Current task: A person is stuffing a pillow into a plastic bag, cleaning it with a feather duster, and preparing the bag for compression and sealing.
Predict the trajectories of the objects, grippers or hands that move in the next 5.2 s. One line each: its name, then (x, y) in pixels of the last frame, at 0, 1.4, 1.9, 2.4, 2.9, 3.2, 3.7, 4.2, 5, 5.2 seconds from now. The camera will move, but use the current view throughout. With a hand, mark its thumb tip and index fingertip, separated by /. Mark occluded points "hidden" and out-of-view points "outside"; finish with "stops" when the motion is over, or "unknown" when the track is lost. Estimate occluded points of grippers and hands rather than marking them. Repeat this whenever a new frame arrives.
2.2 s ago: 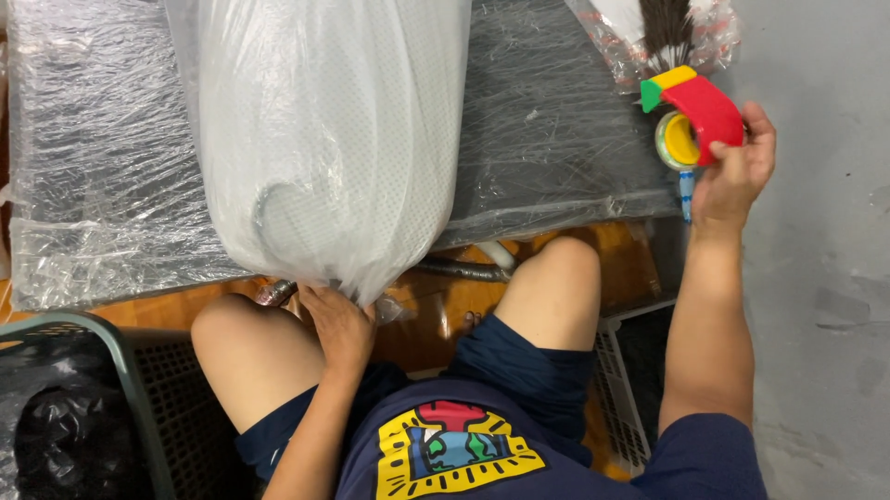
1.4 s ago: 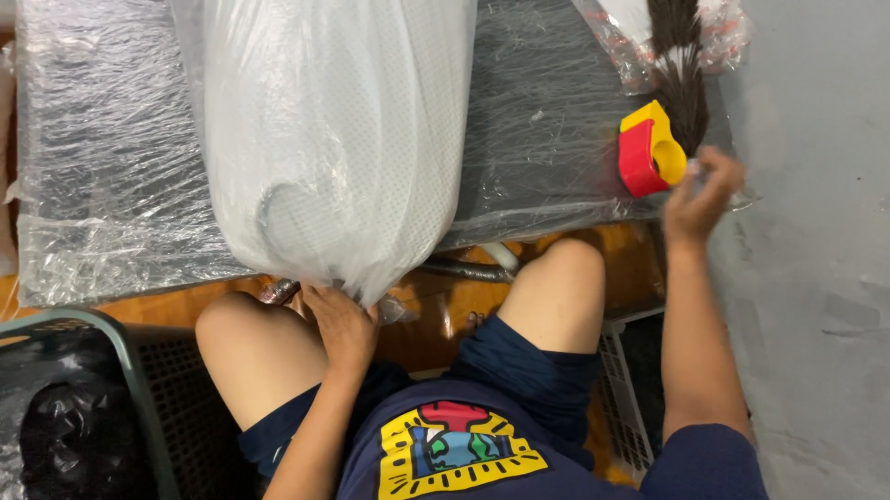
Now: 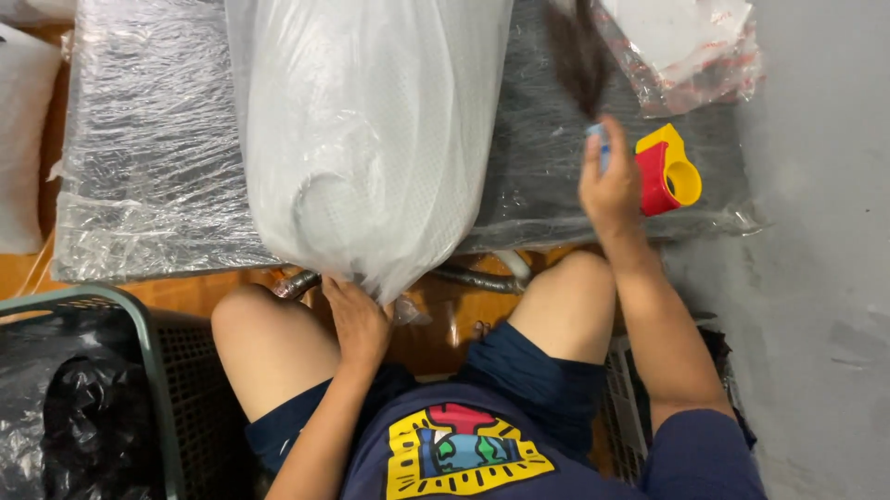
white pillow in clear plastic bag: (370, 125) (376, 134) (383, 116) (371, 125) (377, 120) (381, 116) (384, 108) (402, 96) (404, 133) (402, 122)
brown feather duster with blue handle: (577, 42) (282, 91) outside (697, 106) stops
left hand: (383, 291)/(336, 275) (400, 305)/(346, 274) (397, 308)/(346, 276) (397, 305)/(314, 281) (403, 303)/(330, 268) (408, 307)/(333, 270) (381, 208)/(339, 210) (383, 283)/(389, 212) (369, 258)/(354, 239) (389, 262)/(380, 244)
right hand: (588, 149)/(597, 126) (384, 8)/outside (649, 73)/(660, 52) (731, 200)/(755, 176) (402, 272)/(416, 244) (410, 267)/(409, 265) (414, 248)/(431, 222) (364, 257)/(346, 218) (443, 319)/(464, 282) (426, 303)/(438, 256)

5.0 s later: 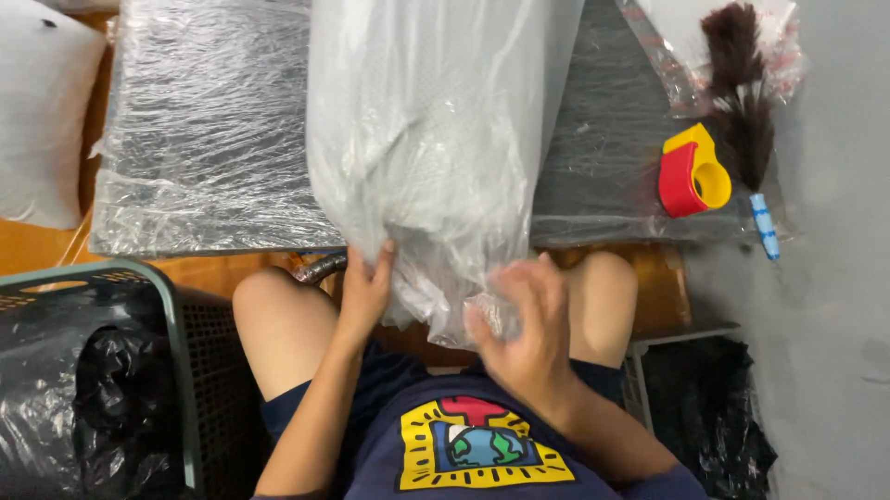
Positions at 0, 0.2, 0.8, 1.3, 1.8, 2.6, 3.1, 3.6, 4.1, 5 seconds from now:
brown feather duster with blue handle: (741, 108) (741, 108) (746, 101) (829, 59) (541, 32) (356, 107) (467, 82) (445, 271) (499, 112) outside
left hand: (391, 246)/(377, 228) (410, 251)/(402, 235) (432, 262)/(428, 266) (433, 265)/(429, 270) (438, 266)/(426, 256) (425, 274)/(430, 276) (428, 269)/(417, 260) (416, 280)/(402, 279) (418, 270)/(402, 262) (417, 280)/(417, 277)
right hand: (461, 311)/(485, 275) (444, 295)/(460, 249) (752, 201)/(784, 187) (772, 183)/(790, 170) (606, 140)/(608, 117) (484, 64)/(486, 43) (562, 189)/(567, 177) (570, 284)/(565, 266) (575, 212)/(578, 199) (535, 56)/(539, 35)

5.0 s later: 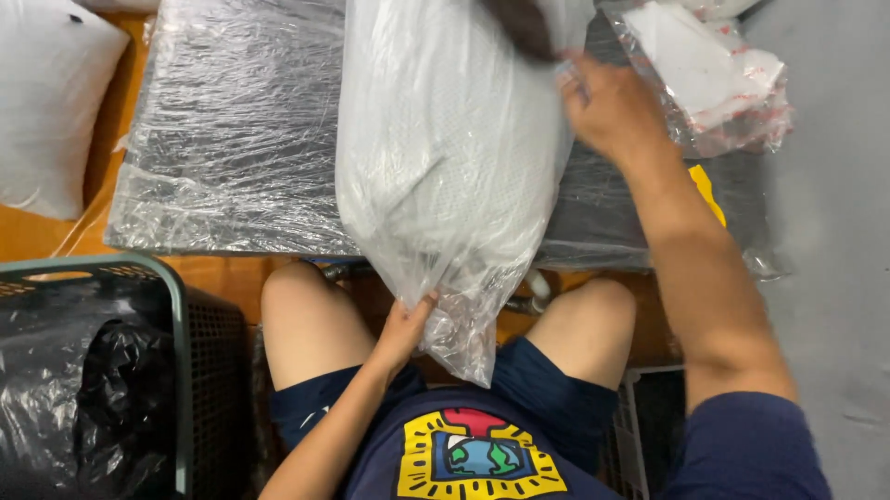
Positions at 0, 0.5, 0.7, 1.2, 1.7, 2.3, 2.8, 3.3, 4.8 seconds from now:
white pillow in clear plastic bag: (456, 146) (460, 140) (457, 161) (447, 162) (457, 143) (450, 129) (447, 138) (443, 148) (456, 138)
brown feather duster with blue handle: (515, 21) (420, 159) (441, 287) (564, 133) (521, 47) (561, 23) (591, 5) (471, 187) (740, 156)
left hand: (434, 297)/(431, 293) (435, 301)/(420, 295) (431, 332)/(423, 330) (379, 321)/(358, 303) (496, 227)/(426, 149) (495, 227)/(418, 173) (491, 226)/(413, 173) (350, 235)/(287, 189) (375, 239)/(329, 220)
right hand: (569, 90)/(573, 70) (553, 240)/(556, 212) (576, 308)/(569, 289) (602, 276)/(603, 253) (621, 138)/(634, 113) outside (634, 60)/(641, 68) (573, 286)/(579, 276) (635, 250)/(637, 236)

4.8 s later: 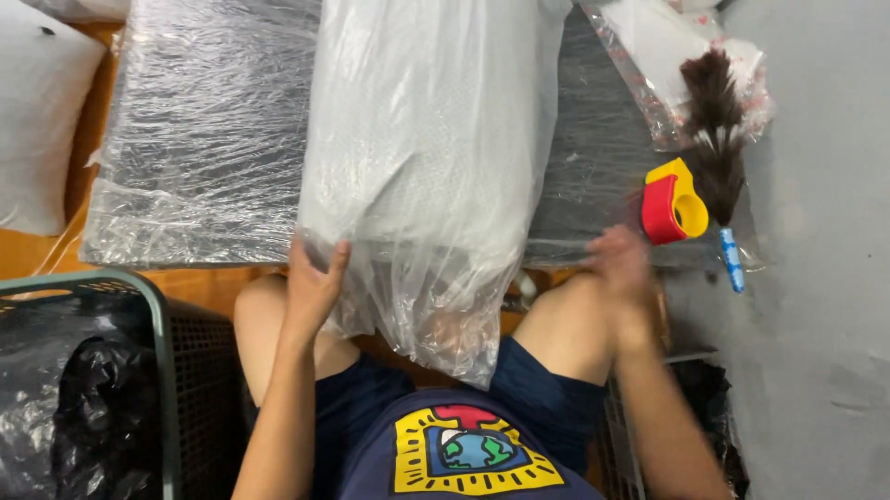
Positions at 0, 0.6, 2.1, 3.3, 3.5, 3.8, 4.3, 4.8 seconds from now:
white pillow in clear plastic bag: (428, 139) (434, 121) (346, 135) (352, 136) (351, 112) (353, 125) (345, 125) (358, 111)
brown feather duster with blue handle: (716, 150) (716, 150) (716, 150) (568, 62) (323, 258) outside (443, 18) (396, 54)
left hand: (350, 243)/(304, 226) (431, 242)/(368, 223) (348, 262)/(335, 262) (338, 267)/(336, 254) (345, 303)/(343, 291) (337, 267)/(345, 263) (343, 266)/(349, 258) (367, 201)/(365, 225)
right hand: (612, 244)/(614, 231) (468, 253)/(476, 240) (461, 310)/(449, 289) (593, 211)/(606, 193) (487, 252)/(471, 226) (534, 47)/(536, 11) unknown

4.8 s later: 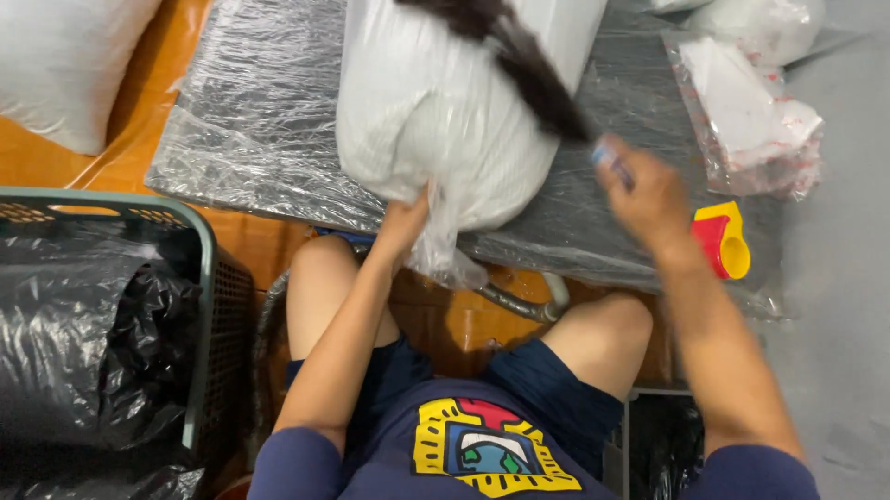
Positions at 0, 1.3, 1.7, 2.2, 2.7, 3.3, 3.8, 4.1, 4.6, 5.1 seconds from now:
white pillow in clear plastic bag: (459, 97) (475, 121) (481, 94) (480, 105) (485, 109) (487, 122) (471, 135) (474, 138) (482, 148) (501, 142)
brown feather duster with blue handle: (508, 49) (464, 275) (470, 152) (495, 161) (480, 213) (861, 170) (816, 194) stops
left hand: (447, 187)/(429, 209) (298, 213)/(346, 211) (440, 238)/(357, 186) (416, 239)/(354, 201) (326, 231)/(359, 217) (395, 234)/(386, 222) (343, 229)/(357, 243) (364, 219)/(384, 223) (352, 229)/(340, 210) (510, 281)/(514, 252)
right hand: (607, 171)/(612, 153) (597, 290)/(590, 268) (582, 235)/(585, 206) (581, 271)/(577, 247) (593, 297)/(586, 270) (797, 284)/(818, 264) (714, 270)/(754, 255) (511, 277)/(557, 234) (606, 322)/(640, 295) (659, 277)/(667, 268)

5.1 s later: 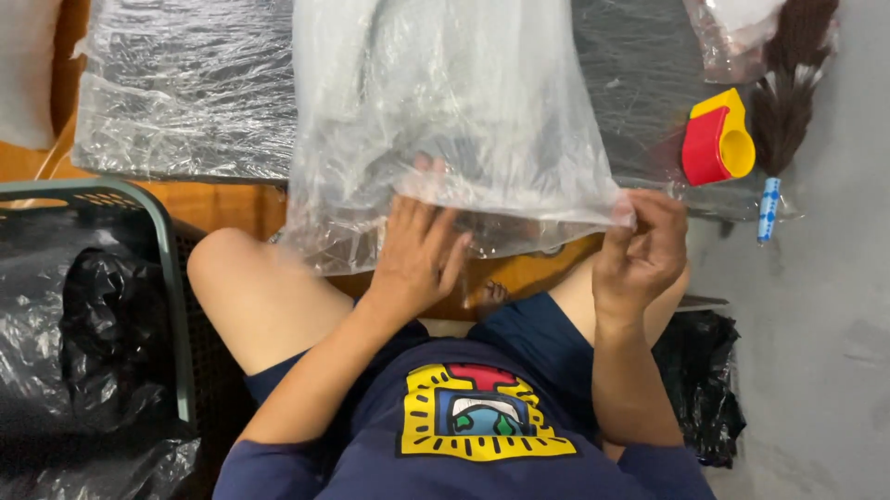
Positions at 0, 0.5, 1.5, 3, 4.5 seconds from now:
left hand: (465, 235)/(463, 203) (478, 186)/(473, 154) (393, 137)/(388, 140) (502, 184)/(489, 154) (505, 204)/(500, 185)
right hand: (618, 206)/(627, 196) (506, 181)/(528, 161) (581, 182)/(579, 177) (508, 180)/(522, 166) (530, 187)/(536, 182)

